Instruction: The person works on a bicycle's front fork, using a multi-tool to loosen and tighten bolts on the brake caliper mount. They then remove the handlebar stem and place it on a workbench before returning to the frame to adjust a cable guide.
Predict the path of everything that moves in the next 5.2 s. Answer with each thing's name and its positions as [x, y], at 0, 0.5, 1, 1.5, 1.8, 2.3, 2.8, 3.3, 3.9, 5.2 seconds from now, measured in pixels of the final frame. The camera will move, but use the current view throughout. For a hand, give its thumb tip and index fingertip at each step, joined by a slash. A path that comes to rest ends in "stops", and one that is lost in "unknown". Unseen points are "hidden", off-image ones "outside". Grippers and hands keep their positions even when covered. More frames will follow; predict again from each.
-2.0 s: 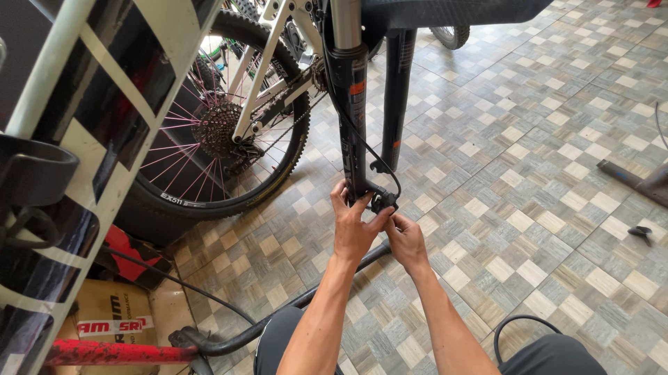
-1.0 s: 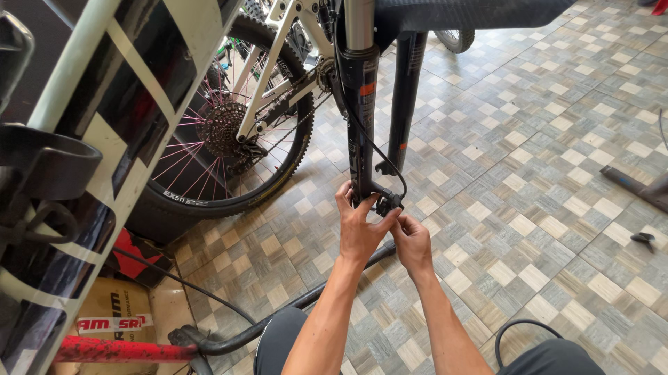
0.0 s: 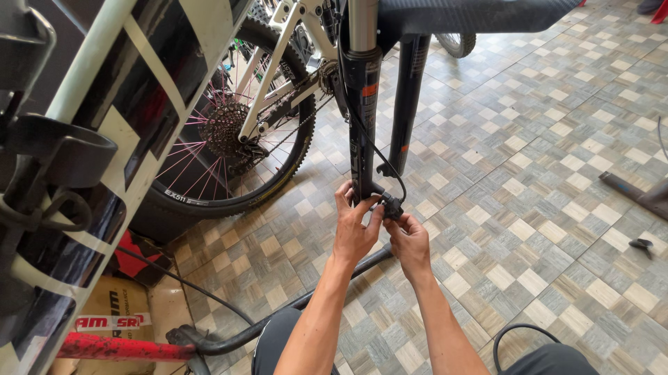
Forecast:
black suspension fork with mudguard: [363, 91] [359, 90] [360, 90] [363, 90] [361, 90] [359, 89] [348, 87] [342, 82] [341, 74] [378, 73]
black brake caliper with hose: [391, 207] [388, 210] [389, 211] [390, 210] [389, 211] [388, 214] [391, 230] [376, 237] [331, 192] [465, 164]
small black caliper adapter with bolt: hidden hidden hidden hidden hidden hidden [373, 202] [345, 179] [315, 155] [353, 142]
small black bolt: hidden hidden hidden hidden hidden hidden [391, 245] [376, 255] hidden hidden
left hand: [382, 207]/[380, 196] [377, 204]/[376, 197] [378, 203]/[377, 197] [380, 205]/[378, 197] [378, 205]/[376, 197] [378, 208]/[376, 201] [376, 209]/[372, 202] [366, 208]/[367, 203] [318, 160]/[323, 161] [417, 141]/[366, 142]
right hand: [390, 220]/[389, 221] [386, 221]/[383, 226] [383, 223]/[387, 221] [387, 221]/[384, 227] [383, 221]/[385, 227] [381, 223]/[387, 223] [391, 244]/[401, 245] [382, 258]/[386, 255] [451, 159]/[439, 143] [367, 224]/[381, 207]

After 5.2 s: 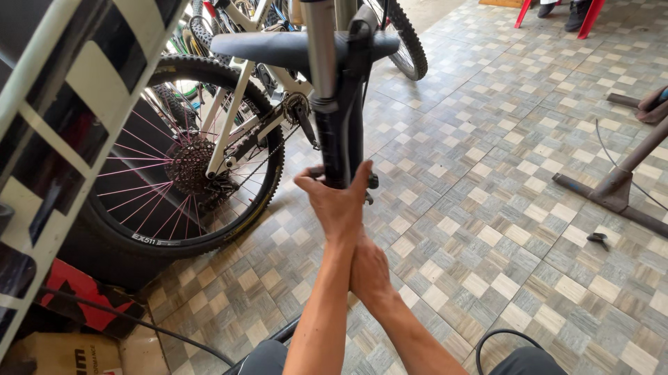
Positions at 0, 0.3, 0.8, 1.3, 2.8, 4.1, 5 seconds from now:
black suspension fork with mudguard: [332, 109] [314, 108] [346, 133] [371, 151] [360, 100] stops
yellow folding hex multi-tool: outside outside outside outside [409, 325] [390, 281] [416, 285]
small black caliper adapter with bolt: [312, 172] [307, 172] [411, 260] [441, 329] hidden outside outside
left hand: [368, 167]/[325, 171] [353, 161]/[307, 168] [401, 280]/[389, 244] [403, 204]/[373, 178] [405, 264]/[399, 259] [390, 286]/[378, 258] [388, 258]/[382, 264]
right hand: [334, 246]/[347, 229] [354, 242]/[344, 225] [403, 265]/[397, 263] [438, 331]/[444, 337] [405, 320]/[407, 317] [421, 276]/[389, 254] [409, 278]/[403, 262]

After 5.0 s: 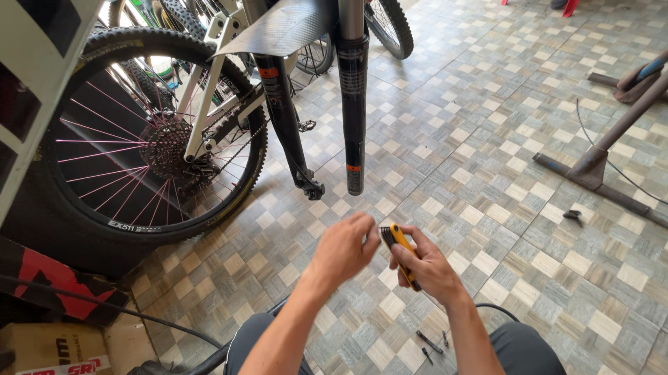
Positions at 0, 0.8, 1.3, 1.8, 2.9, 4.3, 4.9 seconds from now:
black suspension fork with mudguard: [352, 73] [344, 70] [295, 68] [269, 60] [276, 65] [292, 58] [288, 63]
yellow folding hex multi-tool: [401, 253] [428, 248] [432, 243] [410, 162] [389, 116] [316, 132] [341, 138]
left hand: [375, 228]/[369, 235] [371, 106]/[359, 108] [318, 125]/[309, 132] [298, 128]/[290, 126] [300, 128]/[290, 129] [321, 131]/[298, 109] [314, 130]/[299, 113]
right hand: [395, 247]/[390, 233] [419, 237]/[419, 207] [445, 211]/[422, 190] [398, 120]/[394, 107] [376, 64]/[367, 65] [335, 92]/[325, 82] [312, 122]/[329, 100]

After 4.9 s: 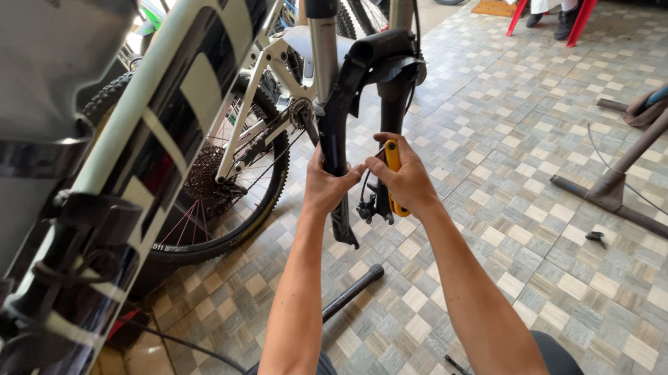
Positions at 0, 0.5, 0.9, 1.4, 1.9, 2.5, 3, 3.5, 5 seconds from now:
black suspension fork with mudguard: [338, 109] [331, 102] [336, 94] [322, 87] [325, 86] [328, 88] [335, 90] stops
yellow folding hex multi-tool: [396, 177] [393, 191] [402, 201] [415, 168] [428, 154] [448, 147] [445, 139] [440, 105] [436, 100]
left hand: [363, 168]/[348, 153] [353, 162]/[339, 154] [357, 154]/[344, 156] [344, 152]/[334, 154] [345, 153]/[336, 152] [348, 158]/[338, 157] stops
right hand: [366, 162]/[376, 141] [372, 185]/[371, 156] [384, 167]/[385, 166] [426, 131]/[423, 120] [421, 113]/[411, 97] [443, 96]/[415, 97] [420, 127]/[428, 99] [449, 123]/[459, 100] [461, 120]/[467, 97]

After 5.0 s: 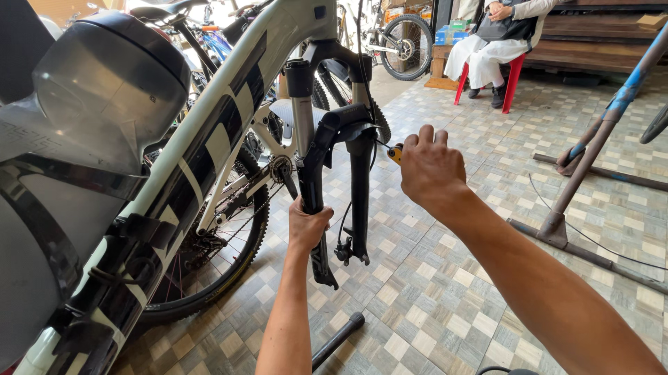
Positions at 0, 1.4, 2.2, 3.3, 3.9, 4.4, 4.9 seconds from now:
yellow folding hex multi-tool: [397, 154] [401, 155] [397, 158] [397, 156] [406, 171] [398, 136] [403, 149]
right hand: [419, 170]/[422, 151] [412, 172]/[409, 128] [417, 169]/[415, 152] [407, 170]/[414, 155] [409, 184]/[410, 166] [359, 110]/[366, 111] [377, 107]/[385, 112]

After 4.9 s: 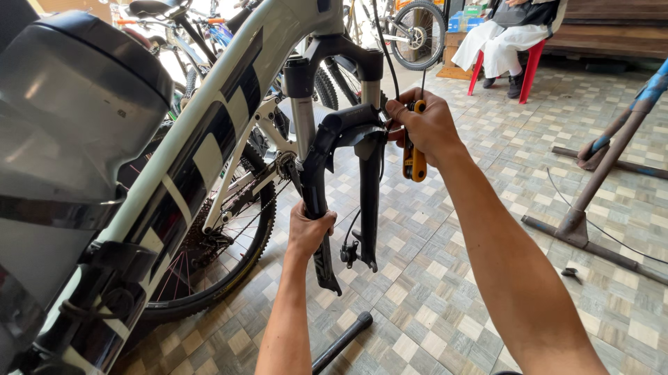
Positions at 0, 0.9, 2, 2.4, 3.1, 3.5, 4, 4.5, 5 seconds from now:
black suspension fork with mudguard: [317, 151] [314, 150] [306, 158] [310, 155] [306, 154] [313, 149] [313, 150] [313, 152] [314, 158]
black brake caliper with hose: [349, 253] [349, 253] [389, 294] [404, 310] [343, 305] [302, 279] [308, 284] [309, 292] [325, 301]
yellow folding hex multi-tool: [414, 146] [405, 177] [414, 228] [407, 223] [333, 200] [394, 235] [414, 165] [394, 169] [387, 177]
left hand: [335, 212]/[326, 211] [332, 209]/[325, 207] [330, 212]/[321, 214] [334, 210]/[327, 211] [325, 222]/[321, 203] [326, 218]/[322, 200] [330, 219]/[323, 205] stops
right hand: [388, 101]/[396, 107] [379, 140]/[385, 142] [390, 209]/[386, 209] [391, 211]/[390, 203] [317, 194]/[325, 201] [346, 181]/[349, 186] [375, 122]/[379, 125] [378, 114]/[375, 128] [371, 121]/[372, 132]

